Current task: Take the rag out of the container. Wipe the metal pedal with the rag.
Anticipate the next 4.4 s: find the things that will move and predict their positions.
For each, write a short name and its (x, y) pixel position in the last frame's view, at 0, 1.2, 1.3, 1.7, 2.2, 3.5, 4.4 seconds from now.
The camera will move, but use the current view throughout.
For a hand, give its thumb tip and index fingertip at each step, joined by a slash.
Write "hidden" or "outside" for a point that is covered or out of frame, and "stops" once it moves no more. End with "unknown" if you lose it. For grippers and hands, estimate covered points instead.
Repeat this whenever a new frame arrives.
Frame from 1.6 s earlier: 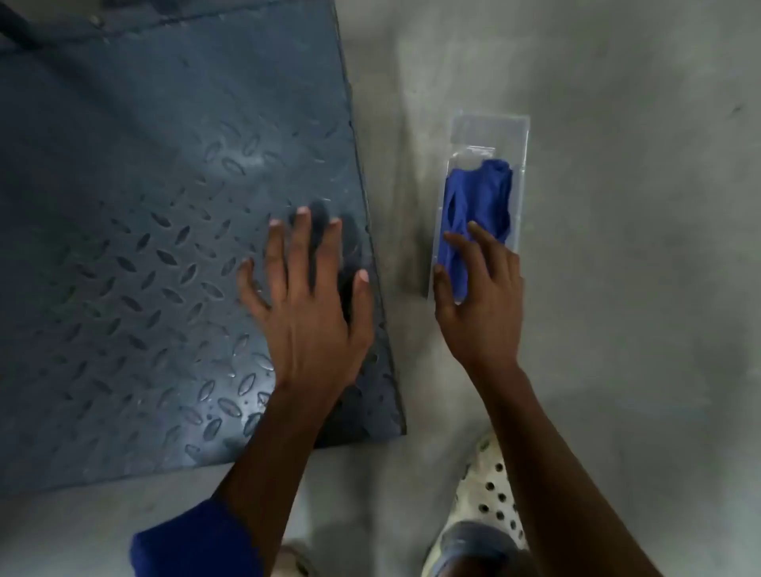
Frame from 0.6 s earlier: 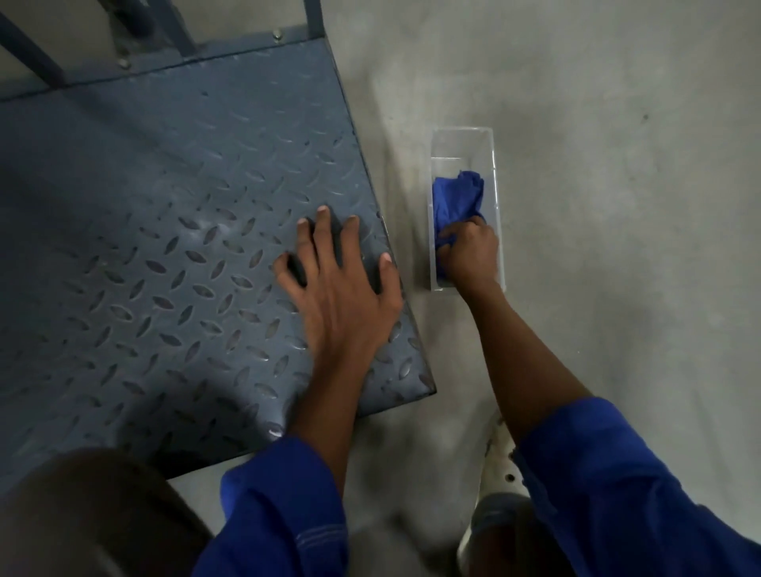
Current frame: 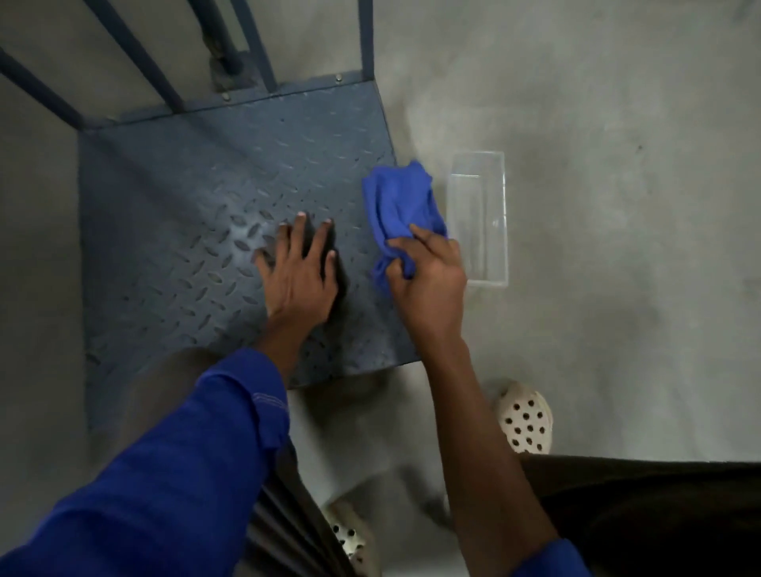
blue rag: (403, 219) (376, 212) (368, 241) (370, 171) (363, 138) (371, 193) (357, 196)
left hand: (328, 248)/(320, 217) (314, 229)/(293, 196) (306, 227)/(294, 196) (289, 183)/(279, 150) (283, 166)/(271, 136) (282, 161)/(262, 132) (282, 161)/(264, 133)
right hand: (401, 262)/(400, 242) (352, 207)/(362, 173) (347, 237)/(349, 202) (345, 166)/(352, 134) (332, 124)/(344, 92) (348, 194)/(346, 158) (330, 193)/(329, 158)

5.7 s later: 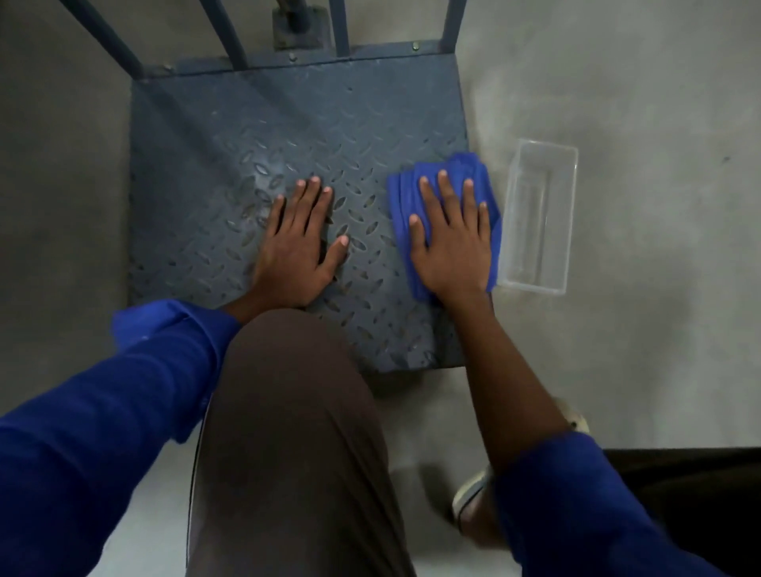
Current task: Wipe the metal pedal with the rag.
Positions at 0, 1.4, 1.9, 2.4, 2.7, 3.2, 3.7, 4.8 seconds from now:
blue rag: (447, 226) (414, 240) (429, 301) (411, 259) (402, 273) (388, 126) (357, 109) (374, 253)
left hand: (341, 229)/(322, 181) (343, 236)/(319, 198) (333, 270)/(305, 231) (331, 267)/(304, 229) (327, 252)/(305, 213) (308, 189)/(280, 158) (309, 187)/(279, 157) (300, 258)/(276, 222)
right hand: (417, 214)/(433, 177) (382, 259)/(373, 213) (397, 315)/(397, 266) (384, 268)/(377, 225) (372, 277)/(370, 233) (349, 120)/(362, 82) (329, 106)/(327, 72) (353, 270)/(333, 229)

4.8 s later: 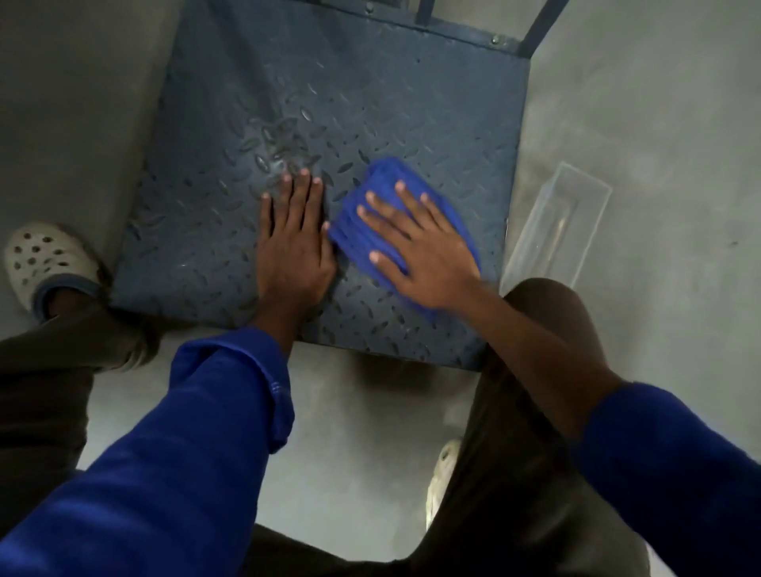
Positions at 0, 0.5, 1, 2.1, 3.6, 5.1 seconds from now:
blue rag: (401, 234) (404, 251) (395, 276) (445, 254) (442, 132) (369, 111)
left hand: (325, 217)/(311, 174) (322, 217)/(311, 172) (307, 264)/(292, 221) (287, 245)/(278, 202) (325, 181)/(320, 141) (319, 130)/(302, 106)
right hand: (375, 246)/(367, 199) (374, 274)/(358, 227) (365, 281)/(362, 233) (416, 253)/(431, 210) (400, 120)/(429, 83) (339, 125)/(324, 87)

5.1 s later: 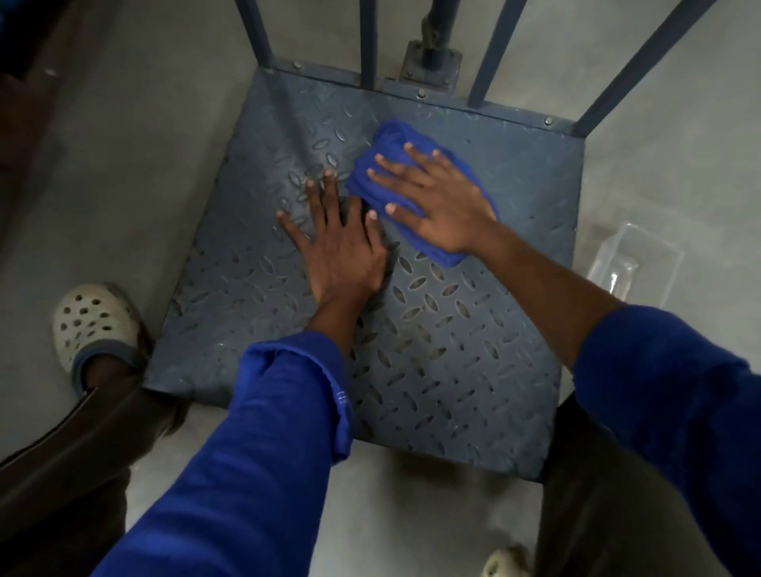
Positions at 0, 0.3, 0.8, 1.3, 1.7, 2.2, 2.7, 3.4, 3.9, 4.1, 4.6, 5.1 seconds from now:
blue rag: (420, 190) (406, 191) (390, 195) (399, 138) (353, 148) (289, 135) (342, 165) (437, 225) (415, 197) (358, 139) (256, 142) (454, 284)
left hand: (368, 209)/(351, 184) (352, 235)/(305, 210) (354, 242)/(298, 210) (355, 241)/(299, 211) (348, 233)/(275, 219) (348, 233)/(273, 223) (333, 245)/(273, 225) (335, 247)/(278, 222) (335, 246)/(280, 220) (332, 243)/(277, 218) (333, 241)/(280, 218) (341, 242)/(293, 212)
right hand: (389, 204)/(375, 167) (373, 200)/(363, 161) (365, 203)/(350, 168) (365, 139)/(358, 108) (322, 159)/(307, 125) (267, 151)/(246, 120) (309, 171)/(304, 138) (408, 224)/(411, 185) (386, 207)/(379, 169) (323, 146)/(319, 113) (229, 163)/(214, 134) (423, 282)/(432, 239)

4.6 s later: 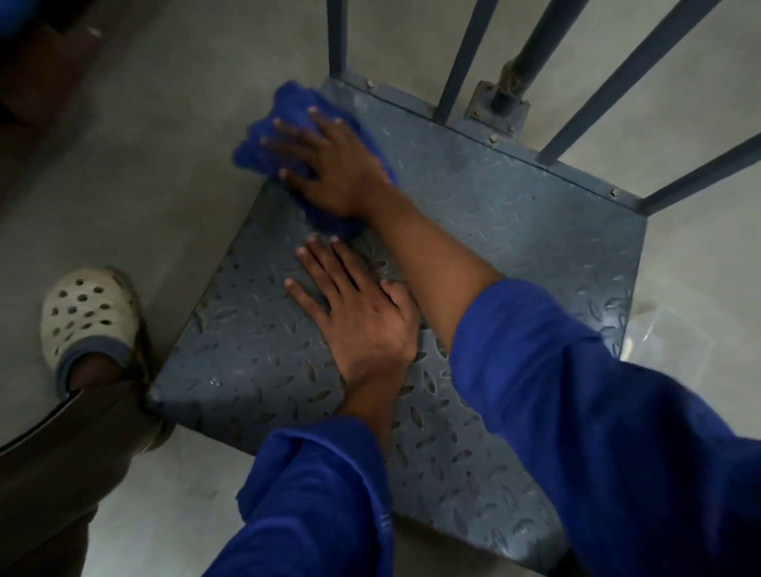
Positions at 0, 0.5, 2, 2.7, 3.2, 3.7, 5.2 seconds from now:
blue rag: (314, 156) (503, 349) (448, 327) (513, 301) (516, 292) (503, 412) (429, 387)
left hand: (379, 278)/(326, 242) (386, 280)/(340, 238) (384, 310)/(377, 256) (387, 310)/(383, 255) (383, 325)/(376, 270) (371, 347)/(366, 289) (301, 368)/(289, 303)
right hand: (282, 174)/(270, 139) (470, 340)/(486, 295) (415, 318)/(432, 272) (478, 286)/(502, 248) (482, 279)/(506, 240) (462, 392)/(491, 349) (387, 376)/(411, 328)

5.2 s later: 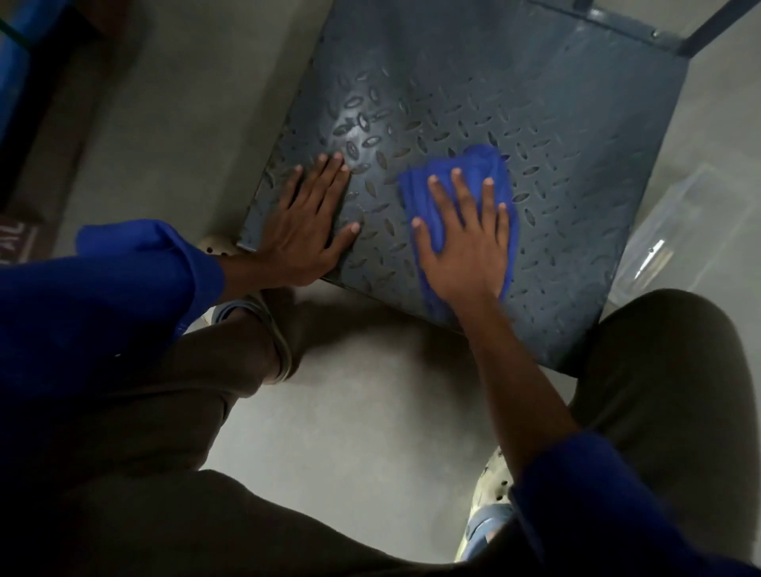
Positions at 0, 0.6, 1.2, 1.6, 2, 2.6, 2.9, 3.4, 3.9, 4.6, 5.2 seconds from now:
blue rag: (459, 226) (464, 217) (443, 143) (398, 140) (395, 106) (359, 145) (463, 169) (413, 191) (408, 178) (330, 175) (413, 241)
left hand: (353, 215)/(340, 159) (346, 210)/(337, 156) (349, 190)/(336, 132) (350, 187)/(327, 132) (337, 202)/(288, 154) (337, 203)/(292, 154) (333, 173)/(316, 117) (333, 161)/(331, 99) (311, 117)/(336, 90) (305, 107)/(333, 83) (306, 120)/(323, 85)
right hand: (423, 217)/(444, 177) (422, 209)/(452, 167) (394, 132)/(420, 91) (358, 135)/(375, 90) (349, 103)/(365, 58) (326, 155)/(323, 111) (425, 162)/(445, 121) (377, 192)/(395, 145) (369, 168)/(393, 127) (298, 197)/(288, 157) (382, 251)/(384, 209)

